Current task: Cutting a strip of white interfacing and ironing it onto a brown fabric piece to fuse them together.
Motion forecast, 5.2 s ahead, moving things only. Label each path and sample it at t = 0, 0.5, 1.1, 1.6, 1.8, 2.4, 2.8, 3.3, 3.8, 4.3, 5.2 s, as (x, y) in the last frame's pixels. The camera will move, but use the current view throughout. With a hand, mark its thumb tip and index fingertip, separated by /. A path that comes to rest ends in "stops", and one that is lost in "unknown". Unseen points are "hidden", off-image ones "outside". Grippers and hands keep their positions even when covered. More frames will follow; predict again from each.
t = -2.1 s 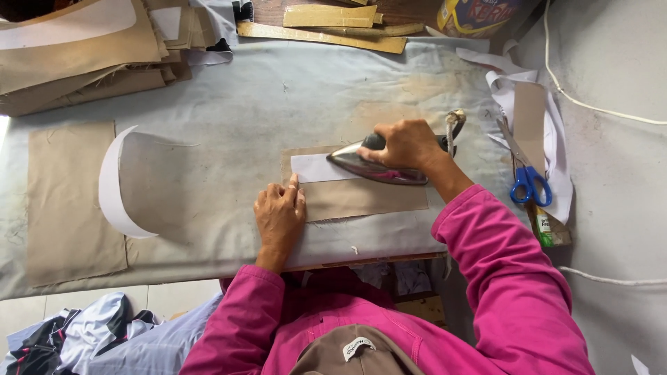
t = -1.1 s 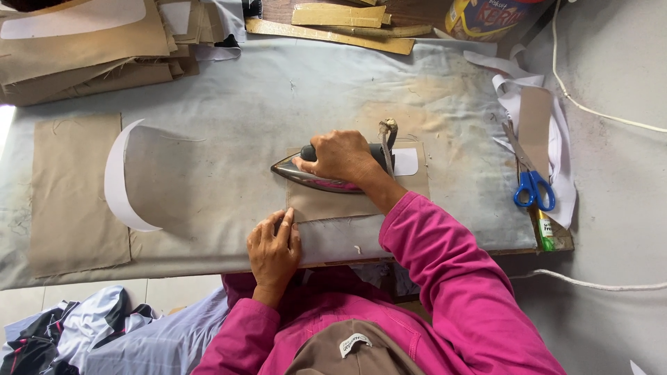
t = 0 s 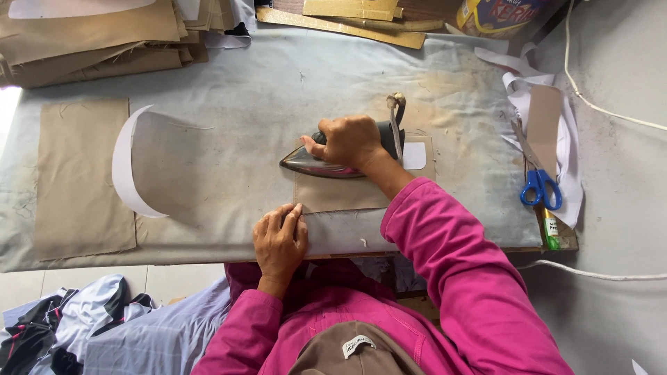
clothes iron: (342, 155) (344, 154) (344, 151) (360, 147) (370, 146) (390, 146) (390, 146) (390, 146) (389, 146) (389, 157) (389, 156)
right hand: (305, 142)/(327, 134) (302, 138)/(326, 145) (306, 132)/(328, 134) (325, 124)/(344, 129) (338, 124)/(356, 128) (369, 114)/(377, 126) (359, 105)/(373, 122) (359, 105)/(372, 121) (358, 111)/(370, 121) (361, 139)/(369, 142) (362, 135)/(370, 139)

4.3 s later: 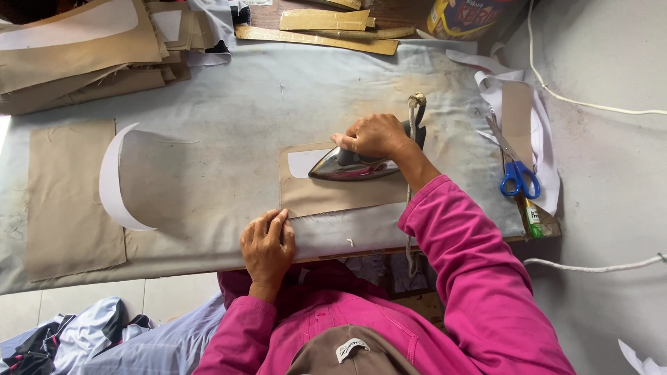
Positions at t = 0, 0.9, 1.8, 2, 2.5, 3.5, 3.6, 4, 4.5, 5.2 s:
clothes iron: (367, 158) (367, 157) (367, 157) (367, 157) (329, 166) (317, 162) (317, 163) (315, 164) (354, 145) (387, 138)
right hand: (338, 142)/(347, 145) (339, 139)/(348, 143) (337, 136)/(349, 142) (338, 135)/(349, 142) (301, 123)/(318, 141) (284, 121)/(307, 141) (283, 125)/(306, 142) (278, 133)/(303, 140) (329, 98)/(349, 118) (373, 83)/(387, 109)

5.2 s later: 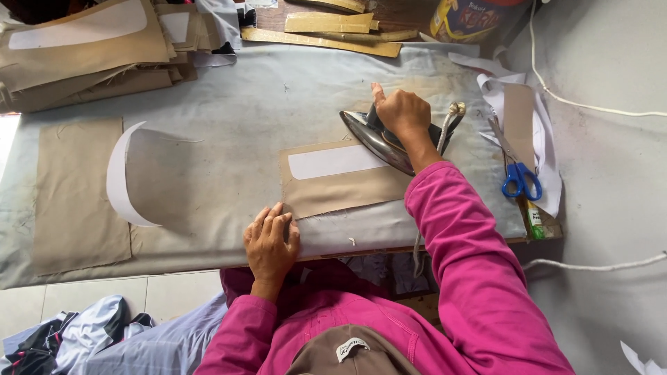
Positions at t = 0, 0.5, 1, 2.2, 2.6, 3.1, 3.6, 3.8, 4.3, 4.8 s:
clothes iron: (391, 139) (390, 138) (390, 136) (392, 127) (380, 150) (381, 160) (402, 147) (416, 130) (440, 116) (438, 112)
left hand: (291, 224)/(289, 216) (291, 224)/(289, 217) (291, 223)/(288, 217) (290, 223)/(290, 217) (289, 222)/(290, 209) (310, 189)/(305, 167) (310, 189)/(305, 167) (310, 190)/(305, 166) (291, 176)/(280, 177) (290, 160)/(280, 149)
right hand: (377, 84)/(391, 110) (380, 85)/(391, 110) (379, 86)/(391, 109) (383, 75)/(394, 101) (356, 129)/(368, 134) (354, 138)/(367, 146) (383, 115)/(396, 128) (401, 86)/(411, 107) (412, 100)/(416, 95) (410, 195)/(404, 198)

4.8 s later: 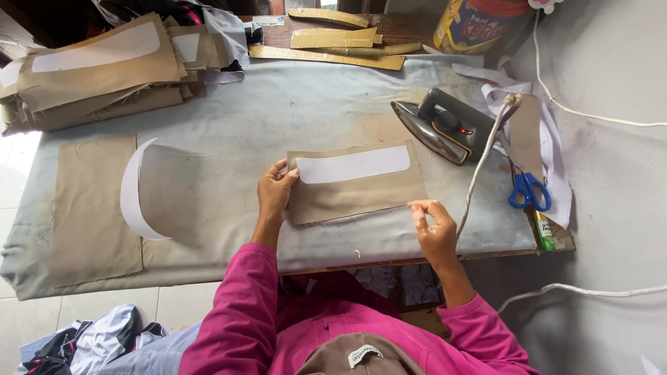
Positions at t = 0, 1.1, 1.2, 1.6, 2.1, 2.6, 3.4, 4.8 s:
brown fabric piece with white interfacing: (355, 181) (254, 112) stops
plain brown fabric piece: (96, 209) (96, 209) (96, 209) (98, 196) (41, 170) (279, 161) (352, 216) (361, 190)
white interfacing strip: (129, 192) (129, 192) (128, 196) (123, 214) (104, 148) (237, 110) (232, 96) (232, 96)
left hand: (297, 171)/(287, 160) (170, 104)/(165, 99) (135, 116)/(142, 108) (101, 213)/(67, 210) (26, 180)/(22, 183) (299, 183)/(288, 175) (313, 190)/(319, 169) (285, 169)/(284, 166)
right hand: (416, 206)/(411, 209) (395, 223)/(392, 225) (395, 225)/(391, 223) (393, 225)/(388, 224) (393, 224)/(390, 224) (386, 222)/(387, 226) (380, 194)/(386, 181) (413, 165)/(413, 161)

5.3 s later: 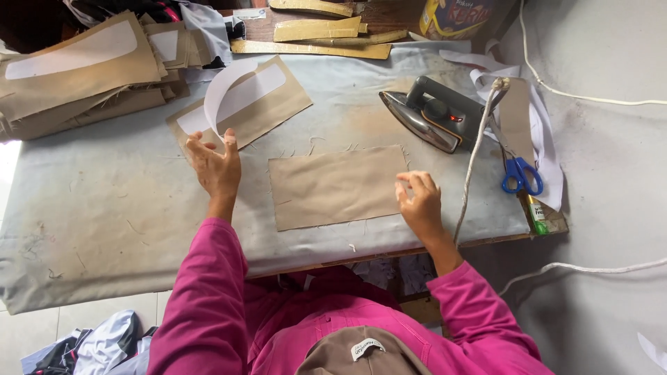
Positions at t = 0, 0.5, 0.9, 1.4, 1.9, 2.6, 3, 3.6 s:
white interfacing strip: (216, 96) (271, 140) (299, 181) (331, 183) (321, 228) (336, 170) stops
left hand: (229, 134)/(200, 134) (291, 173)/(293, 183) (315, 214)/(341, 212) (282, 183)/(283, 182) (266, 223)/(267, 216) (289, 179)/(270, 163) (302, 198)/(290, 185) (300, 199)/(290, 184)
right hand: (398, 185)/(398, 179) (351, 216)/(354, 192) (342, 214)/(332, 204) (384, 183)/(383, 185) (485, 181)/(463, 194) (390, 171)/(402, 156) (392, 171)/(390, 169) (394, 172)/(388, 168)

